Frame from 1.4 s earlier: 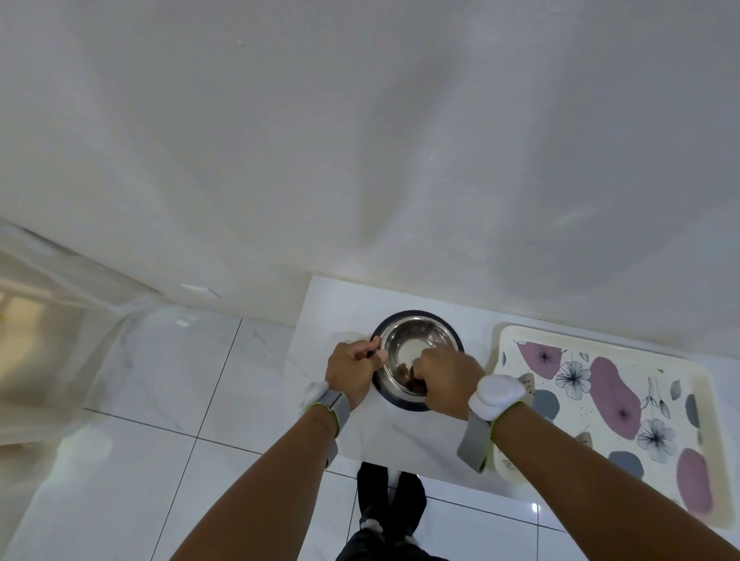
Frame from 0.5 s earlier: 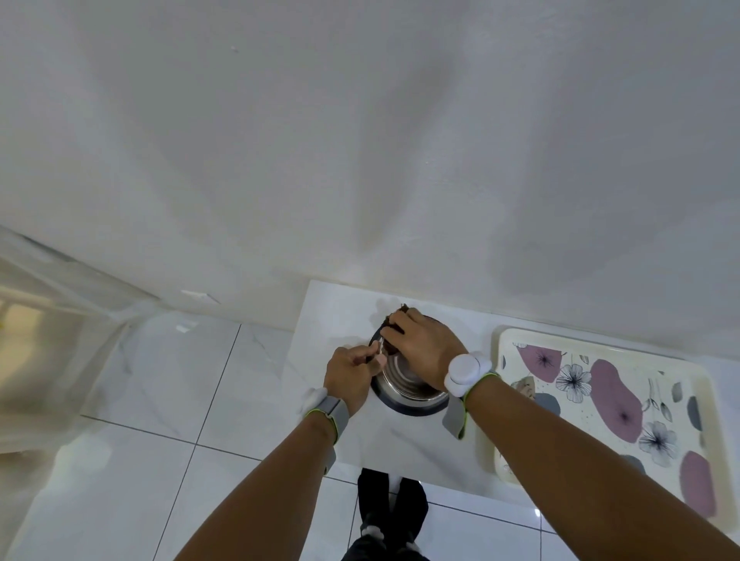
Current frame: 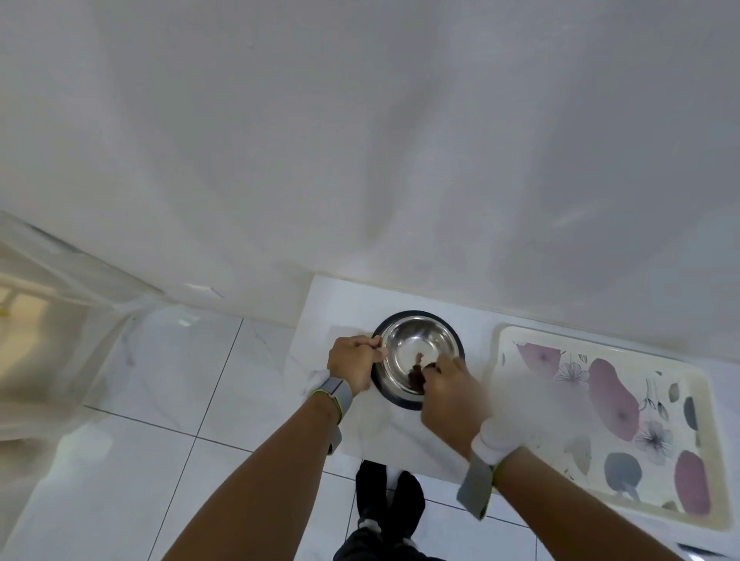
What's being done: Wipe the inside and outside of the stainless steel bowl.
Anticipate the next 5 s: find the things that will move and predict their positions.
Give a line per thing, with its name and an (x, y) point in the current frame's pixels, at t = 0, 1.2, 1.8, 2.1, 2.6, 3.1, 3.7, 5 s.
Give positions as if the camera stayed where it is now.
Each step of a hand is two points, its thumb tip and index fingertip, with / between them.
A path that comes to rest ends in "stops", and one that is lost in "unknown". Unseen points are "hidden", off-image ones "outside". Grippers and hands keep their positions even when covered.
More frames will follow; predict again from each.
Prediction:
stainless steel bowl with black rim: (417, 359) (418, 365) (418, 360) (413, 358) (391, 338) (411, 349) (421, 353) (414, 342)
dark brown cloth: (420, 375) (441, 315) (398, 311) (400, 312) (425, 335) (465, 327) (439, 304) (486, 324)
left hand: (387, 348)/(384, 339) (404, 365)/(382, 330) (377, 308)/(393, 311) (379, 303)/(396, 309) (345, 343)/(348, 333) (357, 337)/(371, 321) (386, 320)/(407, 309) (403, 389)/(441, 360)
right hand: (438, 399)/(433, 393) (454, 313)/(441, 307) (415, 330)/(394, 312) (411, 341)/(389, 320) (441, 363)/(422, 347) (476, 335)/(458, 317) (465, 333)/(439, 303) (490, 335)/(491, 318)

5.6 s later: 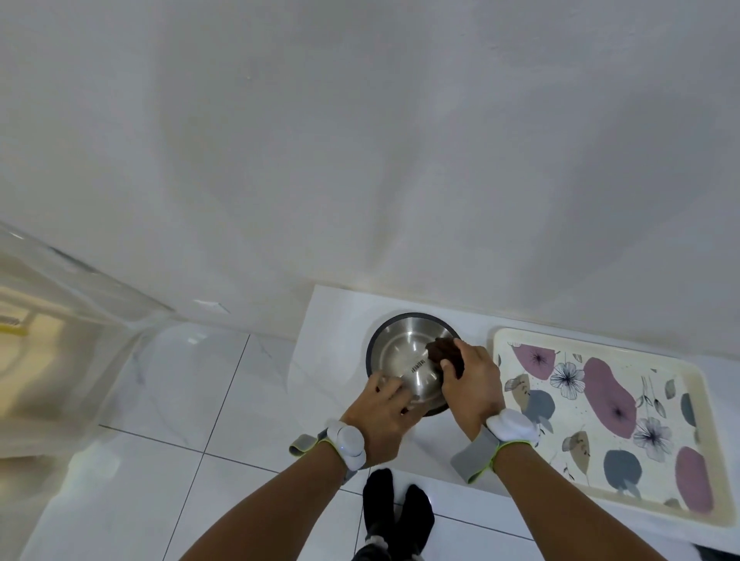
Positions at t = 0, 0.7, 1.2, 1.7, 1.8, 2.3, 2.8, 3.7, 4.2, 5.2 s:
stainless steel bowl with black rim: (415, 362) (418, 359) (420, 358) (418, 351) (417, 351) (414, 371) (412, 383) (413, 382) (415, 376) (373, 329)
dark brown cloth: (445, 354) (392, 344) (394, 341) (396, 374) (391, 375) (439, 377) (394, 352) (417, 341) (429, 349) (455, 365)
left hand: (400, 417)/(422, 403) (369, 354)/(383, 347) (370, 347)/(382, 347) (372, 345)/(373, 343) (375, 348)/(375, 342) (380, 353)/(379, 350) (373, 356)/(381, 354) (374, 363)/(379, 360) (374, 365)/(376, 361) (365, 336)/(356, 307)
right hand: (448, 361)/(457, 338) (391, 335)/(386, 329) (390, 337)/(388, 328) (395, 376)/(384, 372) (388, 377)/(375, 374) (451, 380)/(447, 381) (405, 362)/(394, 355) (436, 357)/(430, 354) (422, 406)/(423, 403) (457, 370)/(453, 374)

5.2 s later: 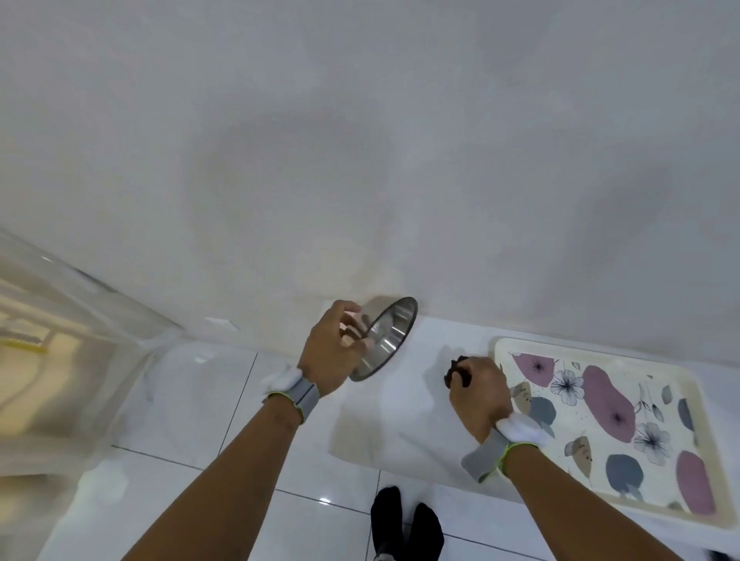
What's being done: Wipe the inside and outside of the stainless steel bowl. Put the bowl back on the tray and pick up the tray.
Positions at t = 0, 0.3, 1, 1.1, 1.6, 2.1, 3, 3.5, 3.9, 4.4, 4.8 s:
stainless steel bowl with black rim: (380, 337) (392, 350) (384, 369) (384, 369) (384, 371) (383, 371) (602, 418) (605, 419) (598, 420) (598, 420) (586, 412)
dark brown cloth: (458, 372) (448, 388) (450, 391) (447, 387) (462, 402) stops
left hand: (373, 343)/(364, 316) (378, 395)/(395, 350) (358, 444)/(379, 407) (364, 443)/(381, 401) (358, 358)/(342, 346) (356, 365)/(352, 373) (569, 411)/(563, 417) (576, 407)/(581, 418) (541, 404)/(523, 394) (512, 412)/(492, 393) (481, 407)/(468, 393)
right hand: (459, 376)/(456, 380) (450, 401)/(447, 398) (442, 407)/(445, 413) (441, 399)/(445, 404) (413, 365)/(417, 378) (418, 366)/(416, 380) (659, 422)/(686, 441) (654, 426)/(672, 438) (673, 411)/(674, 413) (710, 449)/(721, 435) (713, 432)/(724, 412)

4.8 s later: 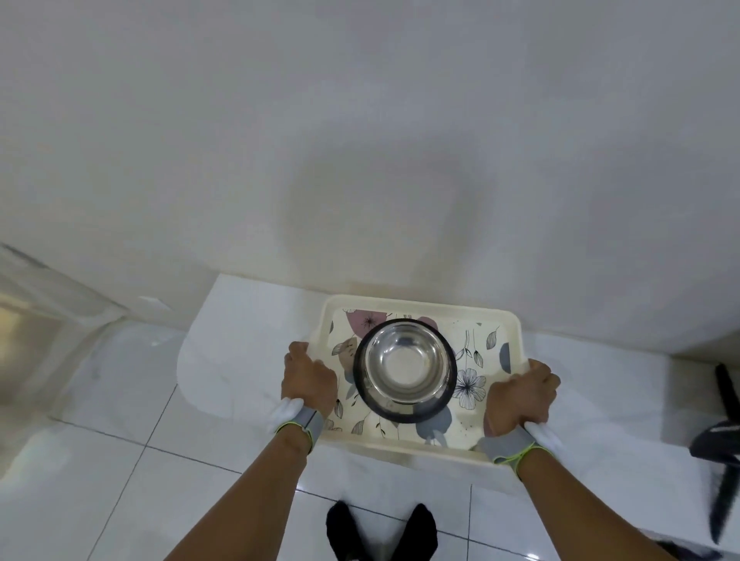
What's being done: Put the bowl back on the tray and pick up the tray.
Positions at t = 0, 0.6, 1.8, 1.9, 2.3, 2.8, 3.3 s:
stainless steel bowl with black rim: (405, 368) (64, 401) (72, 327) (83, 334) (152, 360) (192, 362) (195, 362)
cream floral tray: (416, 377) (91, 402) (85, 333) (97, 340) (161, 365) (199, 366) (202, 366)
left hand: (314, 362)/(308, 350) outside (15, 325)/(17, 320) (30, 332)/(31, 327) (113, 353)/(113, 349) (160, 353)/(159, 351) (164, 353)/(162, 351)
right hand: (513, 389)/(526, 372) (197, 355)/(207, 333) (140, 329)/(149, 325) (149, 338)/(158, 336) (200, 361)/(204, 364) (230, 370)/(238, 367) (234, 370)/(240, 366)

